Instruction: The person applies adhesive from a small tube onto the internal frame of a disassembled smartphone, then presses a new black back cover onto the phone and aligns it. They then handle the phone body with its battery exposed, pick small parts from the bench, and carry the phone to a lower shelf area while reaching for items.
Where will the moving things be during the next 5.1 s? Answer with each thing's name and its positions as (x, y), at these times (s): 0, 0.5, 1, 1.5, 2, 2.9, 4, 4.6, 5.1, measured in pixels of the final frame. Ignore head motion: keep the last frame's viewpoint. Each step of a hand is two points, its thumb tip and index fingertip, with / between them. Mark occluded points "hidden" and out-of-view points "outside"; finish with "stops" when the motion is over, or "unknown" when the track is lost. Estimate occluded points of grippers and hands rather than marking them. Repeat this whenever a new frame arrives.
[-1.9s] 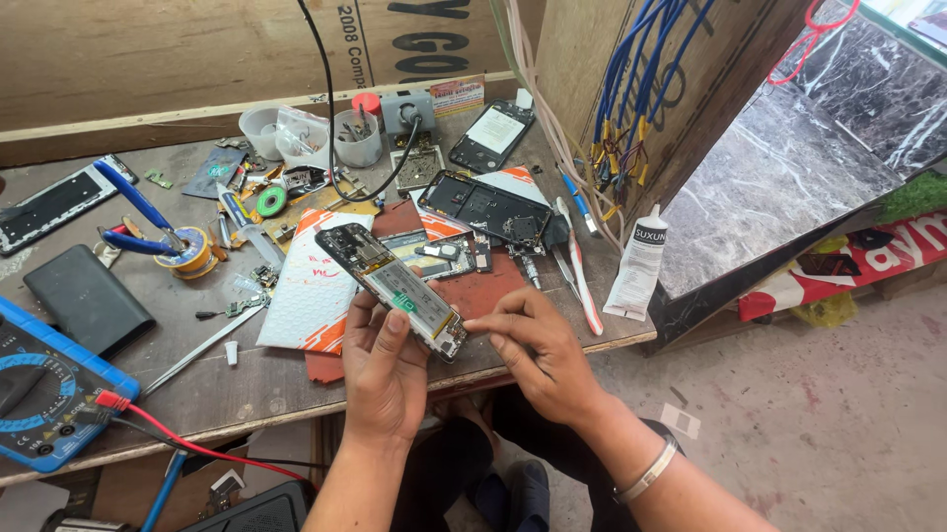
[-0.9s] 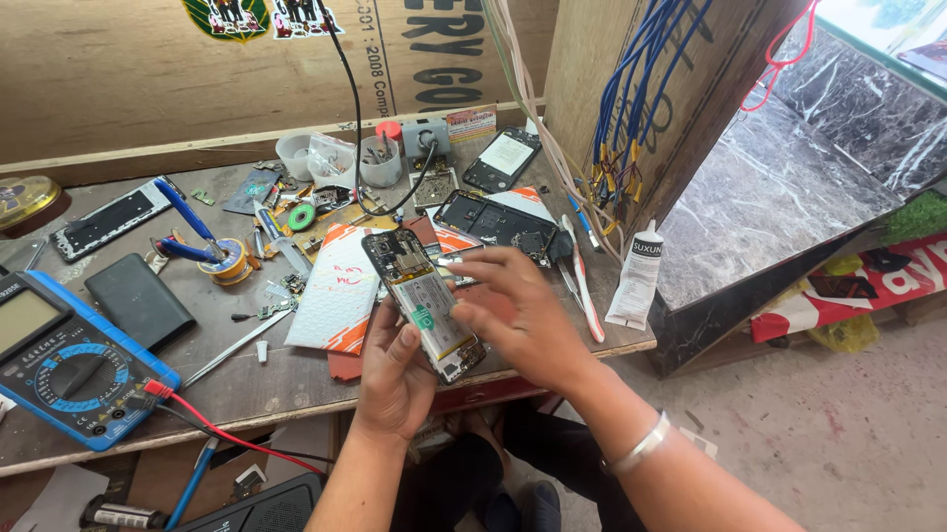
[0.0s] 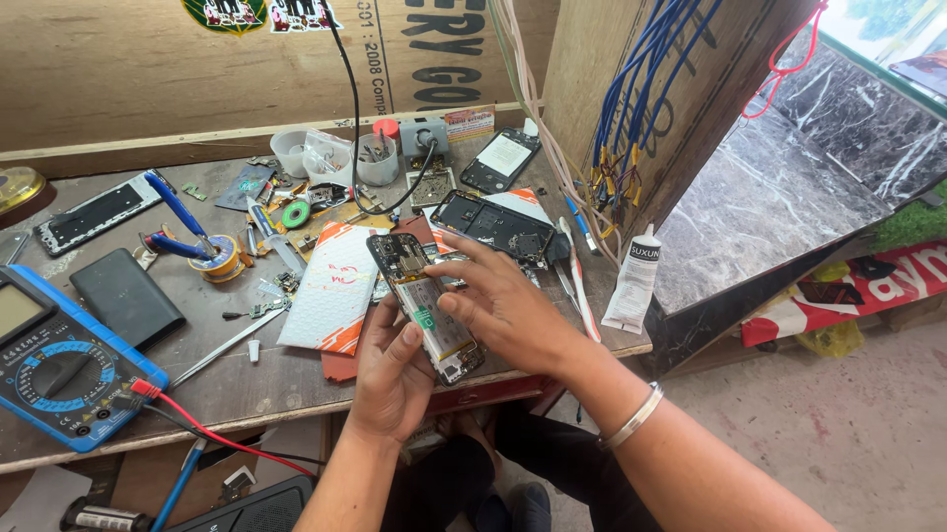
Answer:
opened smartphone with exposed battery: (425, 307) (410, 299) (413, 297) (413, 298) (411, 298) (396, 300) (404, 296) (407, 297) (398, 297)
small black speaker module: (497, 273) (497, 273) (487, 265) (487, 266) (486, 264) (490, 280) (515, 219) (503, 207) (477, 259)
left hand: (412, 326)/(416, 281) (393, 317)/(405, 268) (398, 312)/(407, 268) (397, 312)/(407, 269) (395, 314)/(405, 268) (374, 317)/(392, 271) (385, 312)/(400, 266) (386, 313)/(401, 267) (375, 314)/(396, 267)
right hand: (445, 304)/(434, 273) (522, 246)/(524, 231) (495, 267)/(504, 257) (484, 274)/(493, 260) (496, 285)/(498, 250) (488, 288)/(486, 281) (505, 227)/(521, 218) (490, 227)/(509, 213) (486, 270)/(507, 259)

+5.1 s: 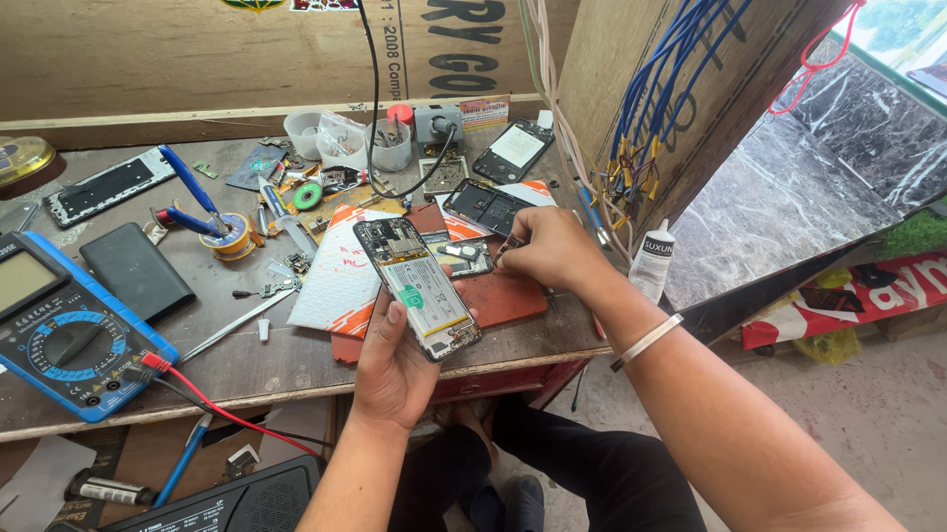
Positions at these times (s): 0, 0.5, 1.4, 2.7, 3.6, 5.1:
opened smartphone with exposed battery: (417, 288) (416, 289) (415, 286) (401, 284) (405, 281) (399, 273)
small black speaker module: (500, 253) (496, 253) (501, 258) (476, 324) (461, 338) (414, 331)
left hand: (394, 304)/(415, 257) (392, 305)/(413, 258) (386, 297)/(415, 257) (369, 298)/(408, 255) (372, 293)/(411, 253) (370, 288)/(410, 249)
right hand: (503, 265)/(524, 254) (499, 263)/(515, 253) (515, 266)/(509, 257) (499, 327)/(489, 313) (477, 348)/(474, 330) (426, 324)/(442, 319)

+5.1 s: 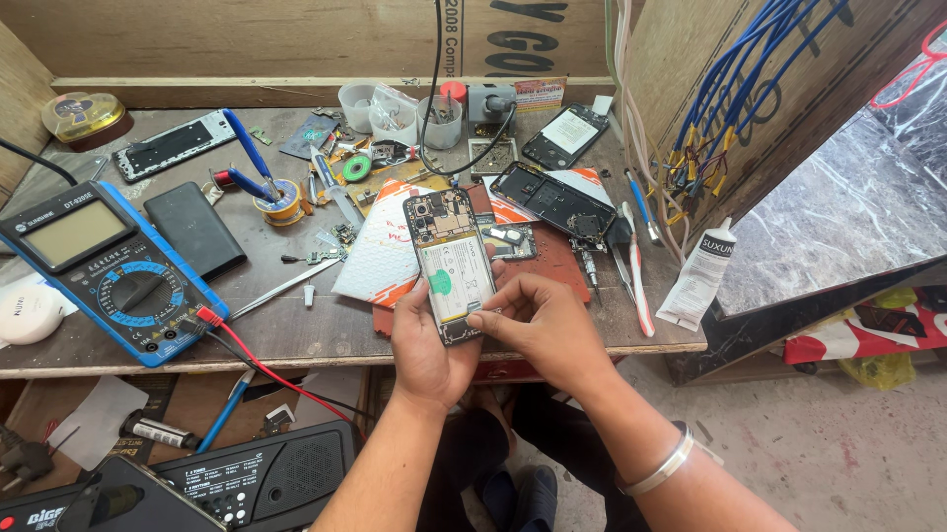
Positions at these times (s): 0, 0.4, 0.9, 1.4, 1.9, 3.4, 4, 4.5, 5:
left hand: (422, 279)/(464, 242) (419, 273)/(462, 241) (448, 303)/(464, 239) (453, 322)/(462, 240) (460, 324)/(462, 238) (462, 310)/(464, 234) (450, 287)/(458, 232) stops
right hand: (474, 320)/(490, 316) (469, 323)/(496, 313) (468, 325)/(495, 313) (474, 319)/(499, 309) (514, 310)/(508, 301) (517, 299)/(518, 296) (603, 246)/(602, 243) (597, 236)/(597, 226) (582, 235)/(590, 233)

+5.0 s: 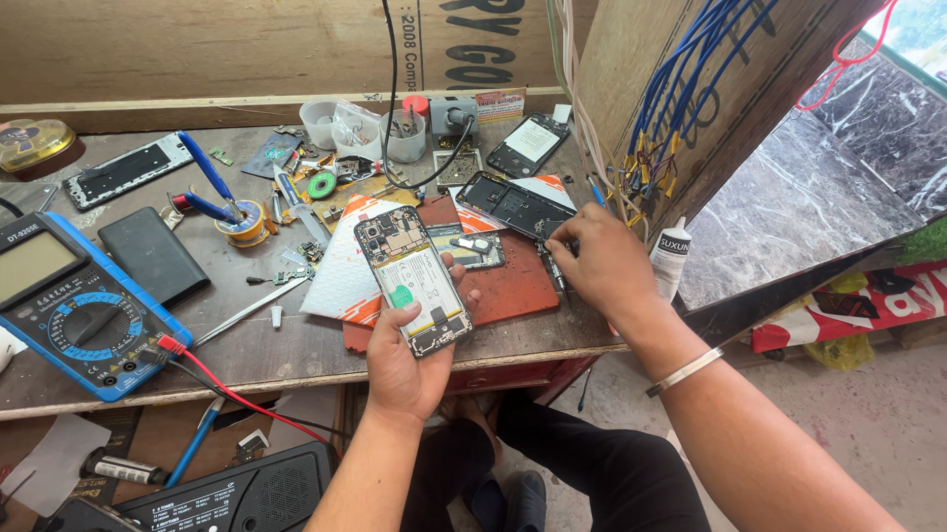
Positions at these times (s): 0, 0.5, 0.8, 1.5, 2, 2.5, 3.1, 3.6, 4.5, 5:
opened smartphone with exposed battery: (414, 281) (411, 280) (409, 281) (407, 281) (405, 281) (403, 281) (402, 281) (412, 279) (435, 299) (434, 298)
small black speaker module: (441, 335) (437, 335) (435, 335) (433, 334) (431, 334) (429, 334) (428, 335) (435, 336) (454, 357) (453, 356)
black motherboard cover plate: (549, 231) (548, 232) (546, 234) (547, 242) (546, 250) (562, 250) (553, 235) (496, 281) (462, 220) (420, 250)
black phone back cover: (516, 210) (514, 207) (512, 206) (511, 205) (510, 205) (502, 213) (476, 213) stops
left hand: (415, 307)/(422, 249) (413, 308)/(420, 250) (411, 308)/(418, 250) (409, 306)/(416, 250) (405, 305)/(413, 247) (403, 306)/(411, 249) (401, 304)/(413, 250) (388, 284)/(418, 247) (385, 277)/(445, 250) (385, 279)/(434, 255)
right hand: (550, 246)/(558, 244) (545, 246)/(556, 244) (543, 243)/(551, 240) (569, 252)/(556, 236) (535, 256)/(536, 244) (552, 242)/(559, 242) (577, 212)/(579, 213) (514, 275)/(514, 247) (483, 237)/(487, 217) (442, 260)/(437, 254)

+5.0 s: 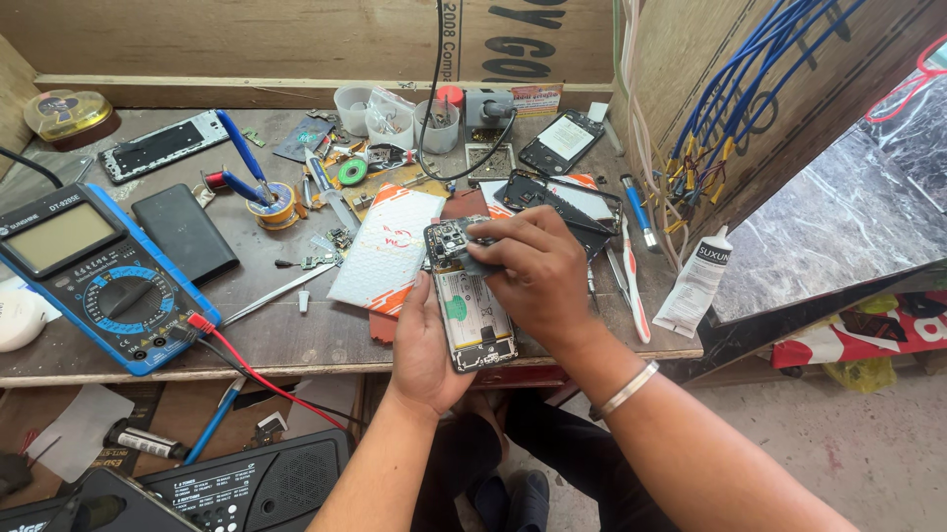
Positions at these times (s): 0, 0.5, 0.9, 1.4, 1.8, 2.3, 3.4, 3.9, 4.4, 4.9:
opened smartphone with exposed battery: (469, 294) (469, 297) (470, 298) (476, 308) (475, 314) (476, 314) (473, 314) (466, 310) (452, 287) (439, 249)
small black speaker module: (485, 353) (485, 356) (484, 359) (487, 370) (487, 378) (485, 379) (483, 379) (482, 370) (468, 344) (457, 294)
black motherboard cover plate: (462, 245) (458, 246) (456, 245) (462, 256) (463, 264) (464, 270) (465, 265) (453, 260) (439, 240) (425, 208)
left hand: (422, 272)/(471, 250) (424, 273)/(473, 252) (429, 274)/(474, 254) (442, 275)/(487, 261) (444, 278)/(494, 266) (448, 277)/(492, 266) (446, 276)/(497, 270) (426, 270)/(482, 259) (406, 239)/(473, 234) (406, 169)/(479, 167)
right hand: (482, 257)/(478, 250) (476, 279)/(462, 261) (483, 274)/(466, 267) (484, 254)/(471, 239) (479, 244)/(483, 219) (444, 249)/(446, 225) (489, 249)/(495, 217) (534, 257)/(542, 226) (580, 425)/(579, 405) (615, 448)/(614, 427)

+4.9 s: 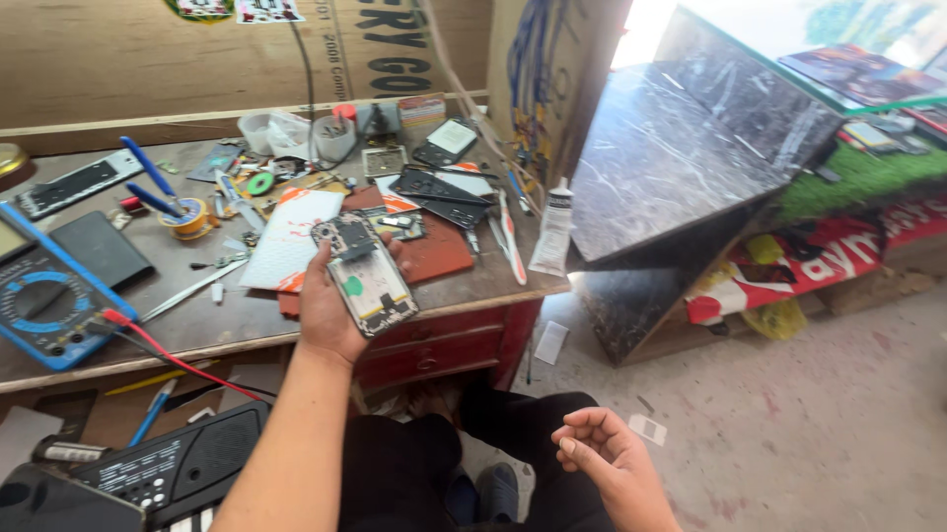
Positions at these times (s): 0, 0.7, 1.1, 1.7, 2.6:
opened smartphone with exposed battery: (364, 275) (559, 432) (630, 521) (690, 455) (659, 452)
small black speaker module: (388, 315) (554, 500) outside (679, 500) hidden
black motherboard cover plate: (345, 238) (564, 374) (642, 469) (701, 420) (667, 423)
left hand: (321, 205)/(391, 194) (544, 376)/(594, 379) (623, 480)/(666, 488) (686, 425)/(723, 442) (649, 416)/(690, 440)
right hand: (572, 444)/(569, 424) outside (721, 531)/(707, 522) (695, 362)/(690, 353) (656, 342)/(668, 349)

